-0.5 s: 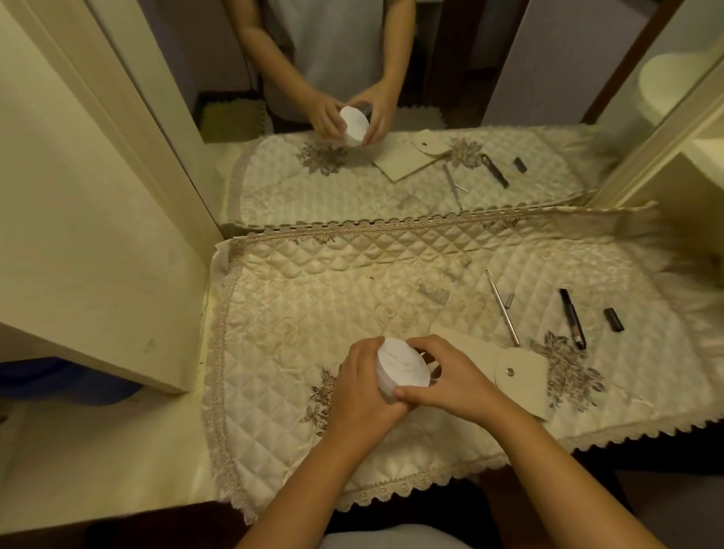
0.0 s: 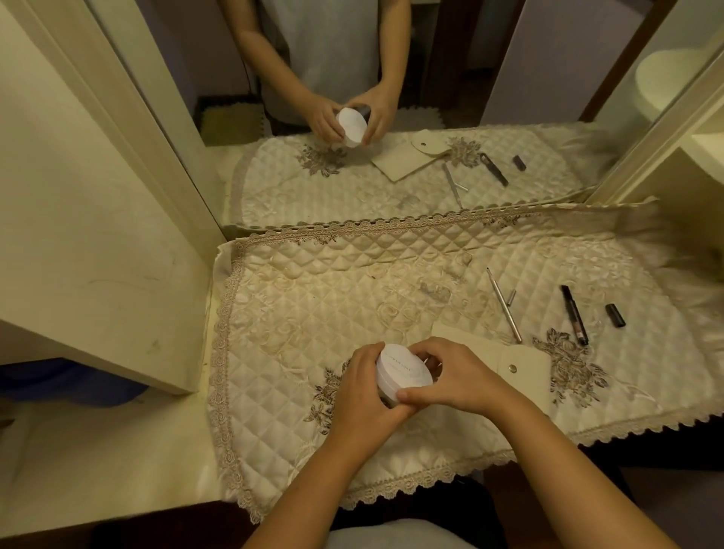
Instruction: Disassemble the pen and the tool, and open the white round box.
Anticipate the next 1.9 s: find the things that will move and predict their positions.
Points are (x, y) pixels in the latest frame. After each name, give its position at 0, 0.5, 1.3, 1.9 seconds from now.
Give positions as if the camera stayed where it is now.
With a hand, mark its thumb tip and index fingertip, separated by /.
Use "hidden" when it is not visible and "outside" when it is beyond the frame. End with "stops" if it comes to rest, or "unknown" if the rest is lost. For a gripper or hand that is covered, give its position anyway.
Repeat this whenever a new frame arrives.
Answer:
white round compact box: (402, 375) (392, 375) (359, 365) (365, 365)
left hand: (428, 398)/(388, 342) (420, 402)/(377, 338) (383, 384)/(335, 347) (391, 386)/(334, 353)
right hand: (395, 394)/(400, 352) (400, 369)/(396, 345) (378, 309)/(376, 322) (407, 330)/(401, 327)

